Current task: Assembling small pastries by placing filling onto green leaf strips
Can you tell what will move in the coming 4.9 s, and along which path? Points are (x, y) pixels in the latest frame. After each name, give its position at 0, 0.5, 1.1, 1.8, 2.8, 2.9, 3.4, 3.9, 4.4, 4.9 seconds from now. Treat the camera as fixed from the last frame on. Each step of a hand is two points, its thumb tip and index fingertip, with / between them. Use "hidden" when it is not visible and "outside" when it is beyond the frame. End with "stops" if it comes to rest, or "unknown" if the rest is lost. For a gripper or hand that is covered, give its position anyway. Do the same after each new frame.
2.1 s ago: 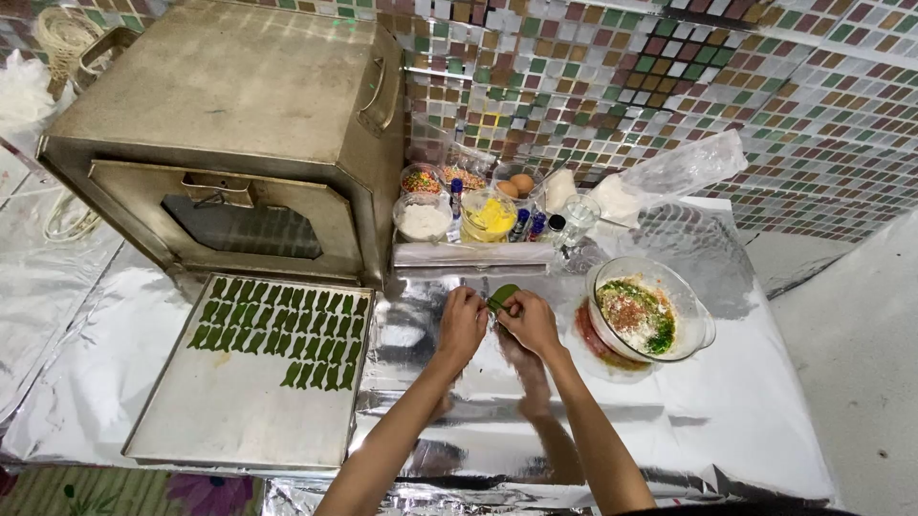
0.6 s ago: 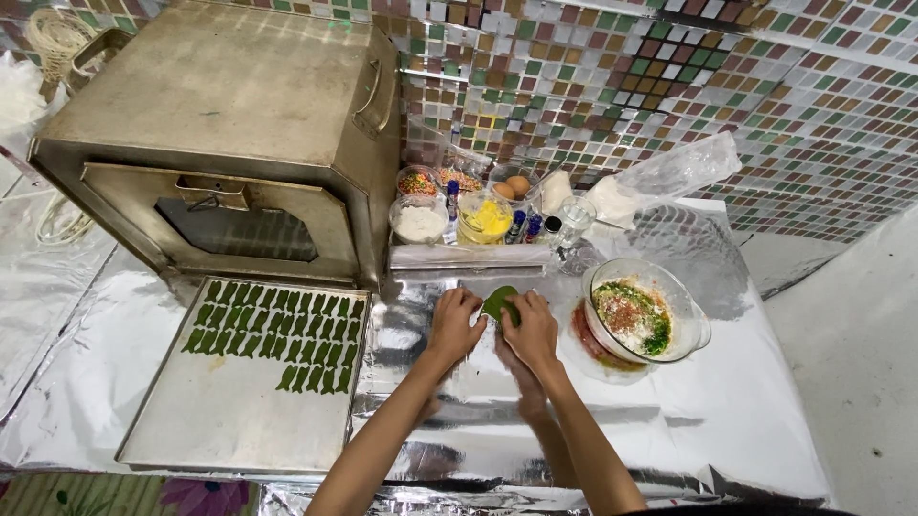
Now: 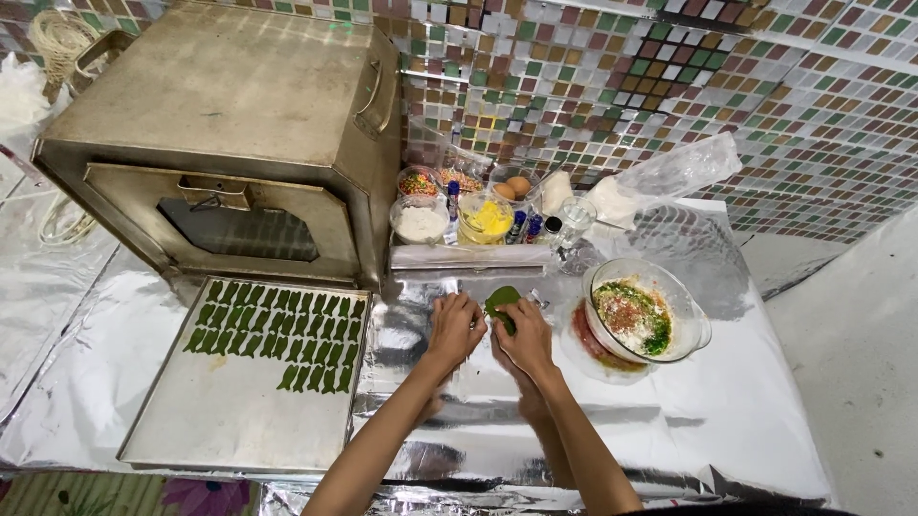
right hand: (495, 321)/(497, 311) (497, 324)/(495, 321) (511, 327)/(511, 322) (496, 322)/(507, 317) (498, 317)/(500, 317) (500, 318)/(502, 318) (508, 322)/(509, 321) stops

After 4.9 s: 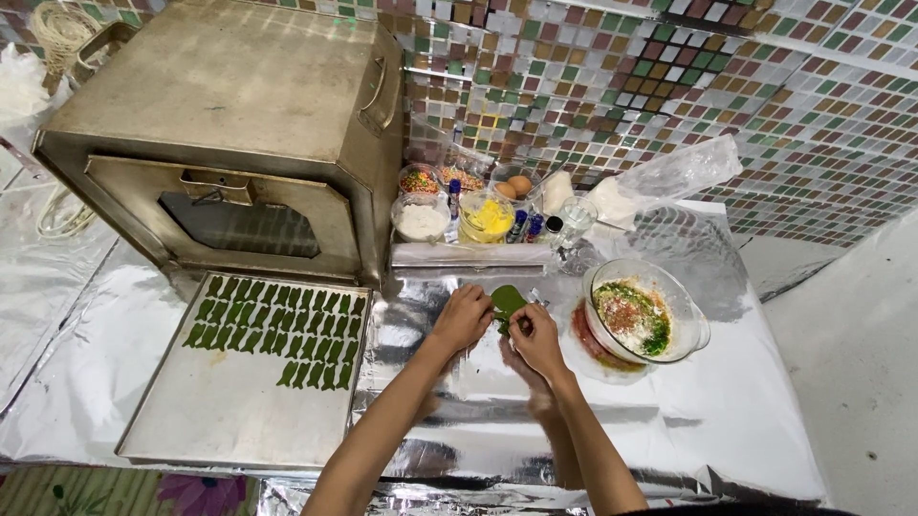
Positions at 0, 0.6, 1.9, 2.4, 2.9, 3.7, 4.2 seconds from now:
small green dough strip: hidden (499, 314) (488, 318) (493, 313) (487, 312) (487, 315) (458, 317)
left hand: (493, 316)/(488, 310) (492, 313)/(489, 313) (486, 321)/(485, 317) (489, 315)/(494, 310) (481, 311)/(486, 304) (484, 311)/(486, 302) (460, 318)/(456, 309)
right hand: (512, 323)/(512, 322) (510, 323)/(506, 314) (507, 326)/(505, 319) (496, 326)/(497, 321) (501, 333)/(501, 337) (484, 321)/(485, 318) (491, 318)/(484, 314)

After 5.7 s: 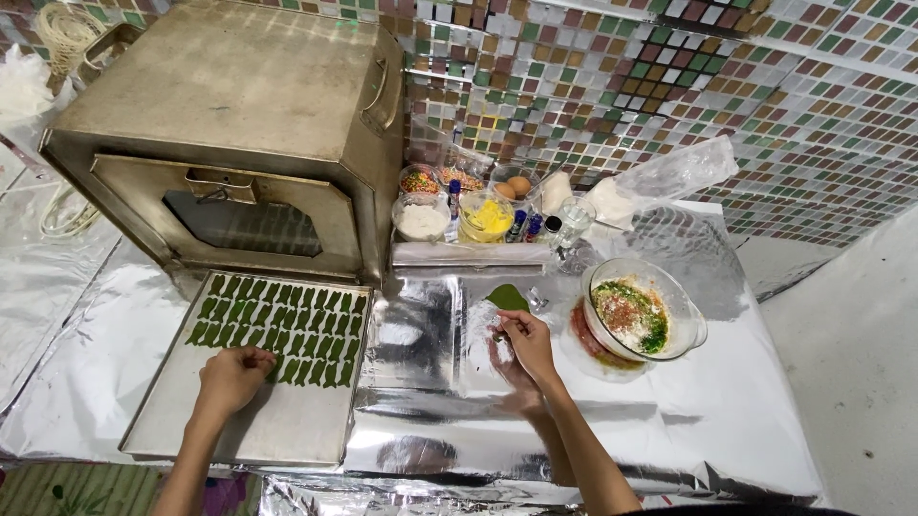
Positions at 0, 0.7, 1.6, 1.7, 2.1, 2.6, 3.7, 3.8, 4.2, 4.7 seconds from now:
small metal cutter: (502, 330) (524, 315) (535, 302) (535, 303) (539, 302) (524, 307) (514, 308) (520, 307) (510, 306) (510, 305)
left hand: (271, 367)/(277, 361) (275, 366)/(271, 357) (514, 329)/(511, 321) (511, 329)/(506, 322) (503, 325)/(499, 323) (478, 317)/(475, 318) (490, 317)/(503, 296) stops
right hand: (502, 319)/(496, 312) (522, 315)/(516, 308) (540, 308)/(538, 305) (538, 309)/(537, 306) (538, 307)/(537, 306) (517, 305)/(514, 304) (505, 306)/(504, 303) (512, 302)/(508, 300) (511, 305)/(512, 308) (509, 302)/(514, 312)

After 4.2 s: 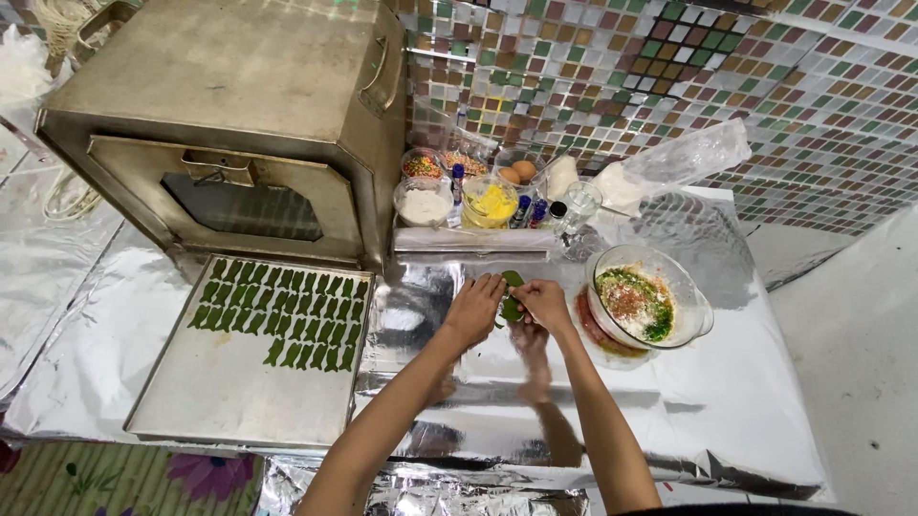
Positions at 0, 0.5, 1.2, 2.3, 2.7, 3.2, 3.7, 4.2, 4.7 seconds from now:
small metal cutter: (512, 292) (513, 291) (512, 291) (512, 291) (513, 291) (514, 288) (510, 290) (523, 288) (547, 275)
right hand: (513, 291)/(515, 294) (511, 288)/(517, 298) (507, 288)/(518, 302) (506, 288)/(518, 301) (507, 288)/(518, 301) (512, 283)/(522, 293) (507, 293)/(506, 292) (511, 286)/(509, 286) (554, 282)/(550, 282)

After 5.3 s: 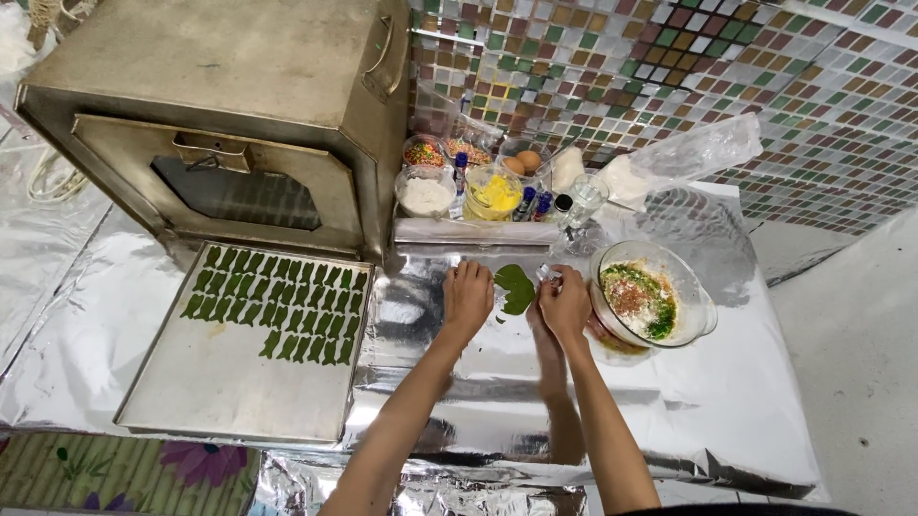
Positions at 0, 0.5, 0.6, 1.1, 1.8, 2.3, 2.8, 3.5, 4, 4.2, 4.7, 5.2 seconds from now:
small metal cutter: (551, 278) (507, 284) (506, 284) (502, 280) (520, 273) (532, 272) (532, 271) (536, 270) (531, 270) (533, 268) hidden hidden
left hand: (492, 282)/(488, 281) (488, 294)/(484, 294) (489, 299)/(485, 297) (488, 302)/(486, 299) (489, 304)/(496, 294) (496, 296)/(496, 287) (509, 286)/(506, 283) (504, 293)/(498, 293) (509, 297)/(506, 290) (509, 298)/(506, 293) (504, 275)/(503, 273) (499, 280)/(498, 273)
right hand: (545, 283)/(551, 271) (506, 284)/(499, 276) (505, 283)/(500, 279) (503, 279)/(498, 274) (510, 274)/(509, 268) (518, 269)/(518, 263) (512, 267)/(513, 261) (523, 262)/(524, 257) (514, 262)/(515, 256) (520, 259)/(519, 253) (512, 270)/(512, 266) (507, 271)/(505, 267)

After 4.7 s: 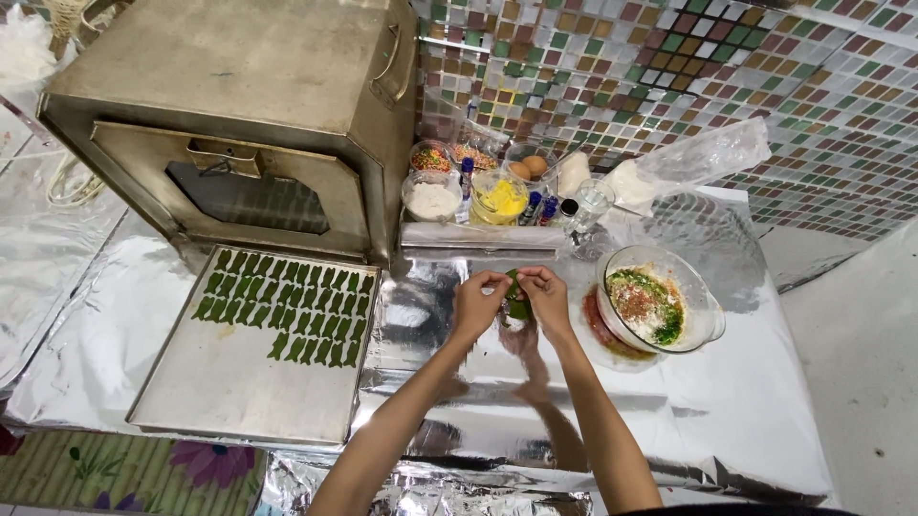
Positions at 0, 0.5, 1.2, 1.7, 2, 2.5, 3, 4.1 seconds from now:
small metal cutter: hidden hidden (520, 303) (520, 302) (519, 302) (519, 302) (520, 301) (550, 283)
small green dough strip: (511, 287) (507, 282) (419, 298) (262, 328) (259, 341) stops
left hand: (511, 280)/(509, 279) (506, 286)/(504, 278) (415, 297)/(414, 292) (262, 330)/(264, 326) (253, 338)/(252, 334) (258, 341)/(258, 340) (256, 343)/(256, 340) (461, 312)/(463, 302)
right hand: (518, 275)/(518, 271) (513, 276)/(511, 273) (520, 285)/(516, 279) (521, 284)/(517, 281) (523, 284)/(518, 281) (524, 284)/(518, 281) (524, 283)/(518, 281) (555, 293)/(560, 291)

